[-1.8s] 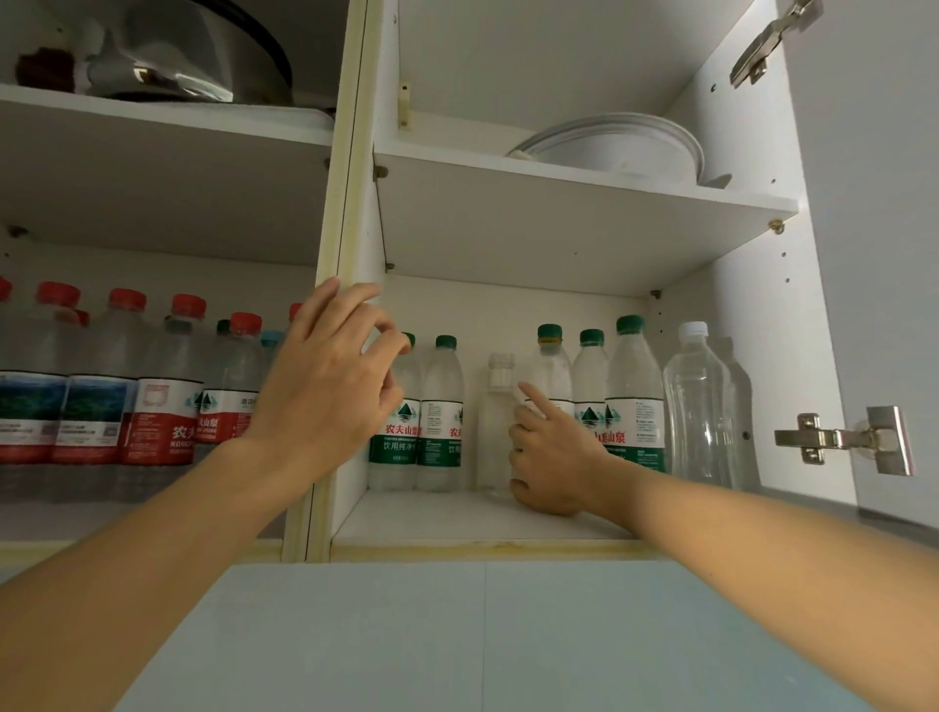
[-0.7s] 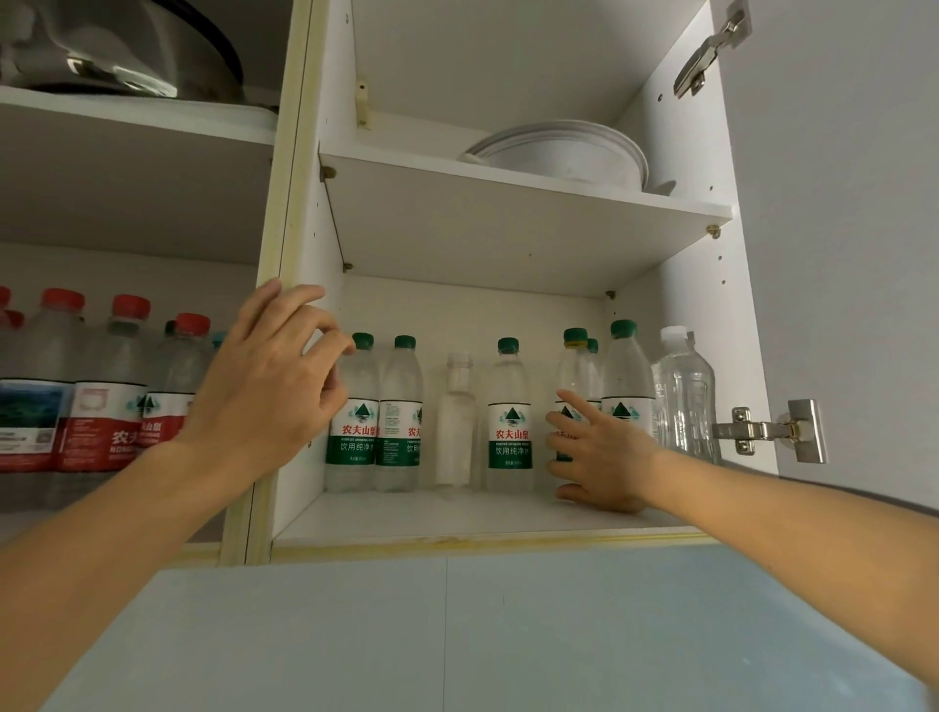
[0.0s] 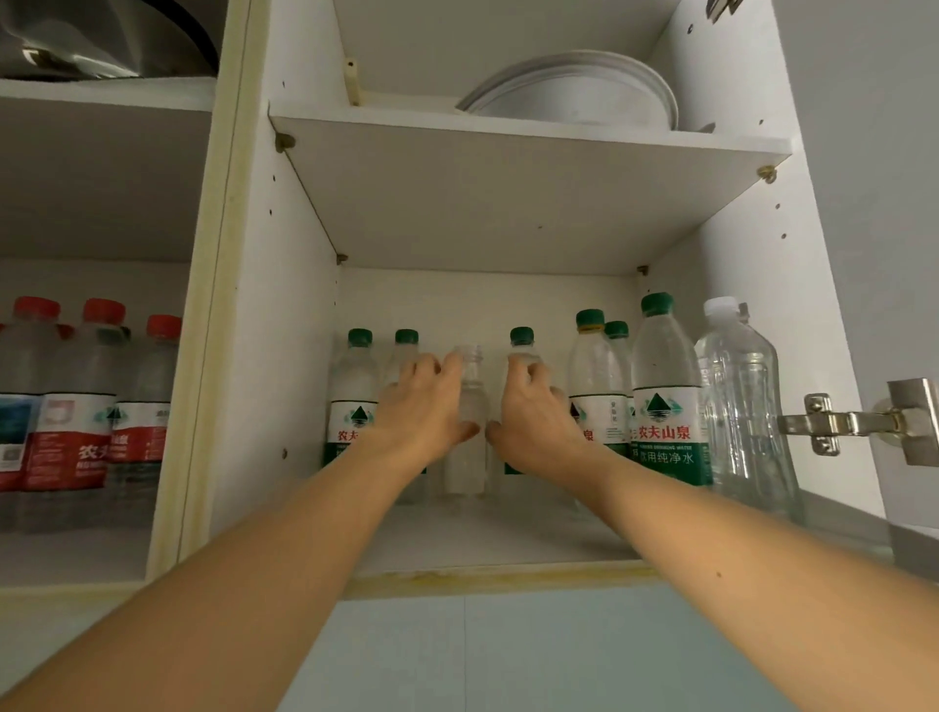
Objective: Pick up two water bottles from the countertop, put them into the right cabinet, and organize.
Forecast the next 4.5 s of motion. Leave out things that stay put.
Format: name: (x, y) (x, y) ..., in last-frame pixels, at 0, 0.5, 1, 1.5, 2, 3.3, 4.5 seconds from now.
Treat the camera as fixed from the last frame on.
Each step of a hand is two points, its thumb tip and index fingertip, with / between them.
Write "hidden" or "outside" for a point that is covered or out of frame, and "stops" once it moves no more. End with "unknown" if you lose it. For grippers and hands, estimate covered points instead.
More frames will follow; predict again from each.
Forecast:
green-label bottle with yellow neck ring: (596, 404) (596, 404) (596, 404) (596, 404) (596, 404) (590, 412) (547, 411)
green-cap green-label bottle: (522, 393) (527, 404) (524, 408) (508, 415) (489, 414) stops
left hand: (480, 425)/(458, 356) (495, 457)/(486, 374) (471, 454)/(468, 379) (464, 455)/(463, 369) (465, 456)/(454, 345) (617, 409)/(565, 335) (571, 418)/(525, 348)
right hand: (499, 426)/(512, 368) (517, 444)/(531, 361) (528, 441)/(536, 364) (507, 441)/(527, 397) (481, 444)/(508, 410) (631, 419)/(682, 331) (621, 441)/(699, 338)

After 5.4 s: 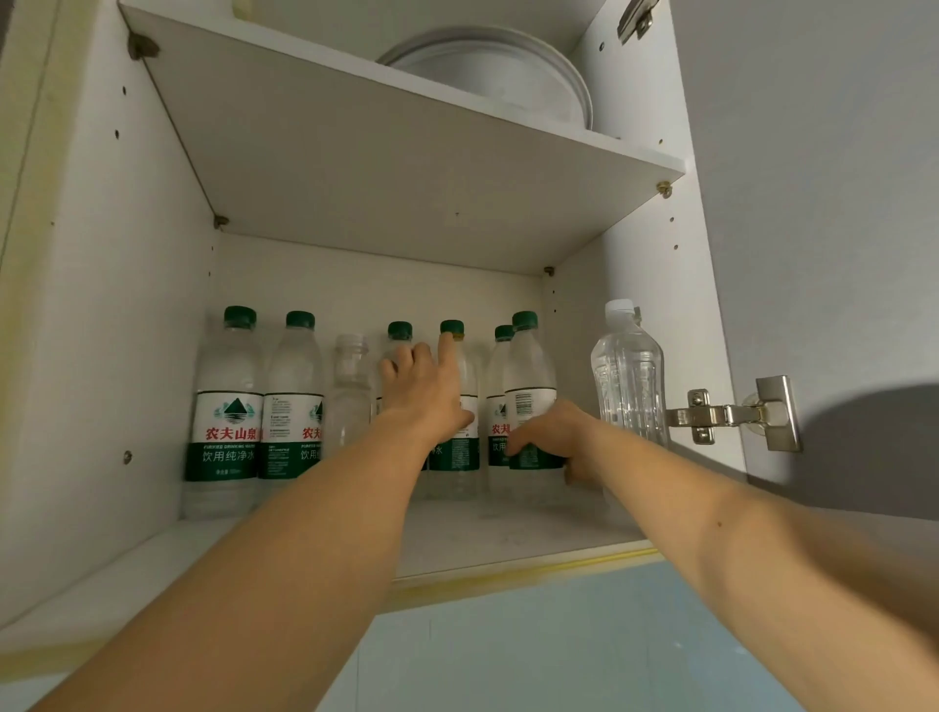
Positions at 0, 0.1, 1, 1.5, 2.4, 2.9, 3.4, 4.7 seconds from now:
green-cap green-label bottle: (531, 404) (521, 404) (498, 408) (467, 409) (452, 407) (452, 406) (448, 405) (434, 405)
clear unlabeled white-cap bottle: (629, 393) (629, 393) (629, 393) (629, 393) (590, 402) (555, 408) (535, 409) (539, 409)
left hand: (471, 414)/(443, 335) (469, 418)/(446, 337) (461, 439)/(457, 351) (497, 377)/(440, 313) (475, 378)/(442, 328) (477, 376)/(438, 327) (477, 380)/(441, 329) (485, 398)/(439, 320)
right hand: (504, 457)/(517, 433) (498, 460)/(504, 437) (497, 459)/(530, 402) (480, 456)/(485, 410) (588, 467)/(599, 389) (560, 449)/(569, 448) (526, 456)/(547, 457) (533, 457)/(534, 368)

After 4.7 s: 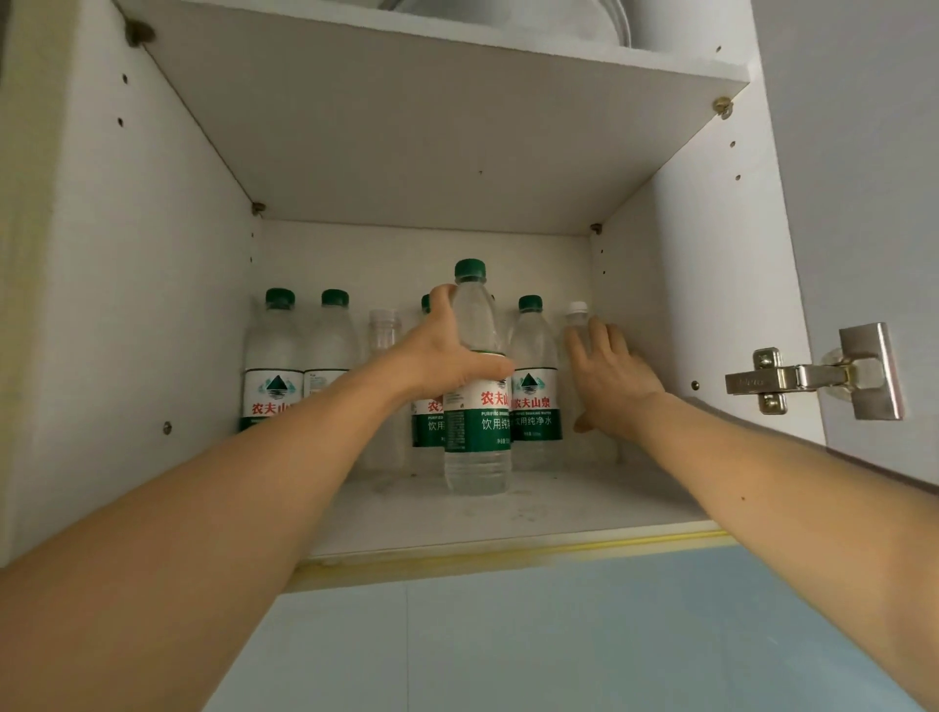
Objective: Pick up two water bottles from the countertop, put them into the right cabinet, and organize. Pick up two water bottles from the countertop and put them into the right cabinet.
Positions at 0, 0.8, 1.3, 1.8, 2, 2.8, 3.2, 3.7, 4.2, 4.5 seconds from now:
green-cap green-label bottle: (475, 379) (264, 373) (254, 352) stops
left hand: (513, 367)/(465, 288) (319, 371)/(244, 260) outside/(86, 653) unknown
right hand: (577, 431)/(576, 335) (435, 369)/(452, 305) (257, 710)/(299, 602) outside unknown

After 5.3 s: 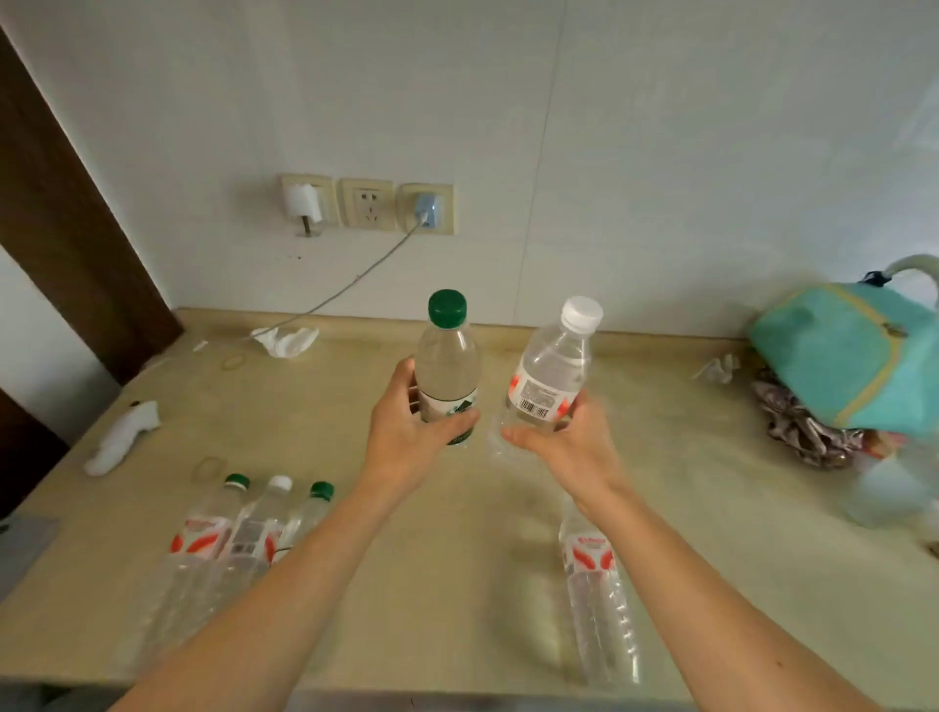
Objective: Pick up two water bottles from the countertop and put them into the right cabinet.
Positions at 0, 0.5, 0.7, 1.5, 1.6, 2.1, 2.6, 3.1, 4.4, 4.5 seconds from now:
green-cap green-label bottle: (448, 370) outside hidden outside outside outside outside stops
white-cap red-label bottle: (547, 379) outside hidden outside outside outside outside stops
green-cap green-label bottle: (302, 526) (302, 526) (302, 526) (302, 526) (302, 526) (302, 526) (302, 526) (302, 526) (306, 584) (309, 586)
white-cap red-label bottle: (597, 590) (597, 590) (597, 590) (597, 590) (597, 590) (597, 590) (597, 590) (597, 590) (486, 585) (478, 582)
left hand: (474, 417)/(444, 375) outside outside outside outside outside outside (461, 344)/(456, 329) (366, 510)/(352, 490) (372, 509)/(356, 488)
right hand: (501, 433)/(528, 388) outside outside outside outside outside outside (577, 406)/(576, 382) (465, 501)/(476, 488) (459, 498)/(470, 482)

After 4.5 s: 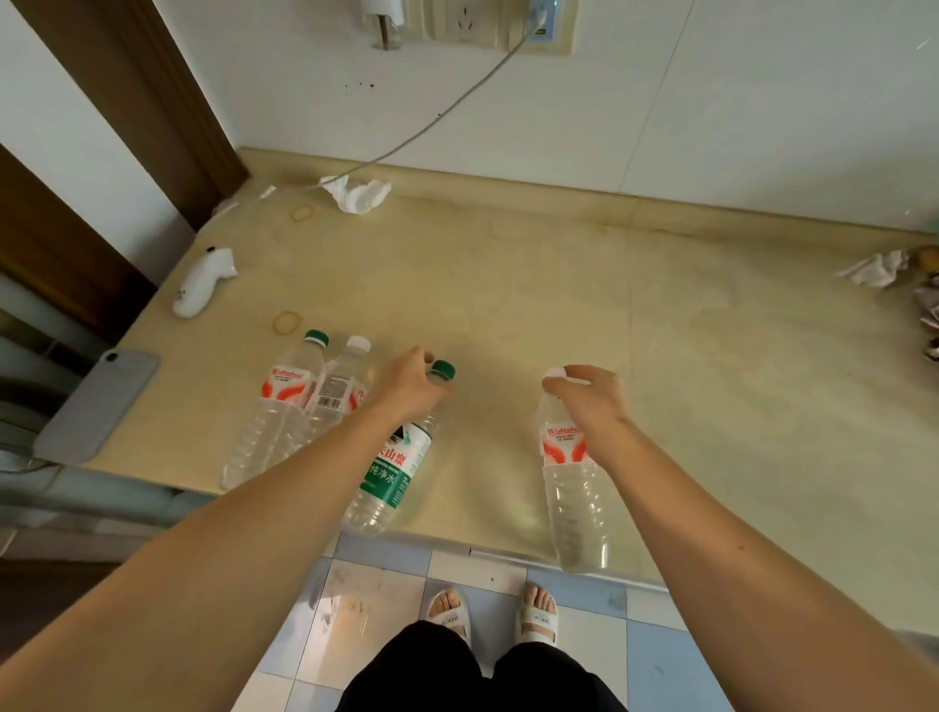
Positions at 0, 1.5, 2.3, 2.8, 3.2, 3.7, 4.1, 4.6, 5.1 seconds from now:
green-cap green-label bottle: (399, 449) (471, 340) (493, 299) hidden hidden hidden hidden hidden hidden
white-cap red-label bottle: (572, 470) (547, 354) (588, 335) hidden hidden hidden hidden hidden hidden
left hand: (452, 383)/(434, 359) (482, 322)/(478, 275) (517, 351)/(491, 308) outside unknown
right hand: (545, 382)/(557, 367) (529, 374)/(568, 327) (544, 381)/(578, 342) outside unknown

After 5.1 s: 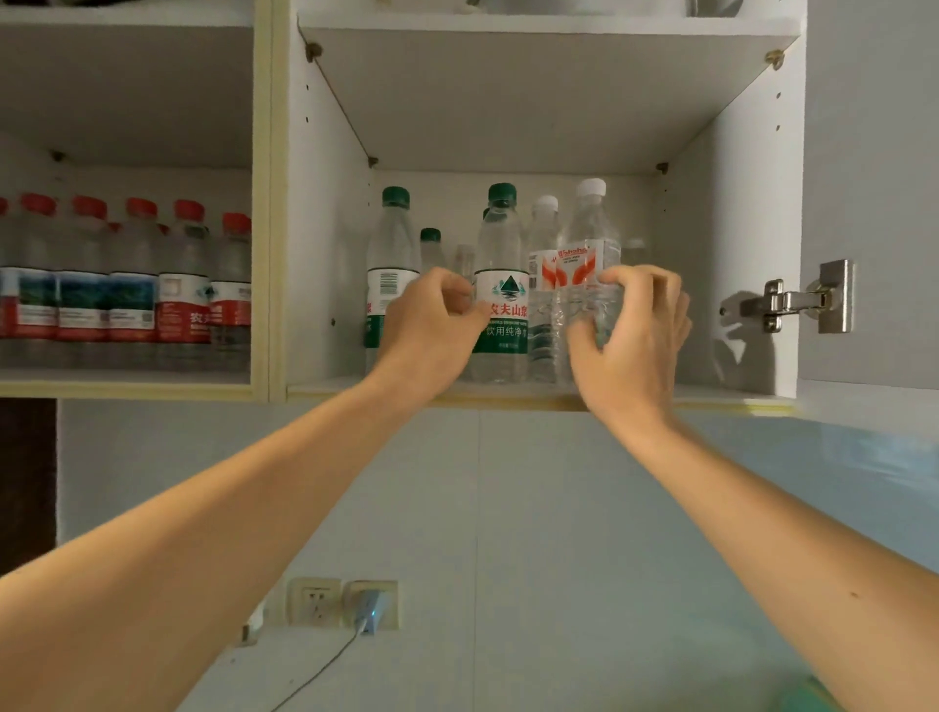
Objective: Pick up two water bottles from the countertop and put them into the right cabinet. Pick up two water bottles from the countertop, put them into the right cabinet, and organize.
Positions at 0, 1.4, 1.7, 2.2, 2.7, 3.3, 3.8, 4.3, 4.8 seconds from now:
green-cap red-label bottle: hidden outside outside outside outside outside outside outside (193, 552)
white-cap red-label bottle: hidden outside outside outside outside outside outside outside (425, 566)
left hand: (486, 294)/(473, 283) outside outside outside outside outside outside outside (316, 582)/(330, 496)
right hand: (588, 321)/(604, 281) outside outside outside outside outside outside outside (384, 627)/(458, 559)

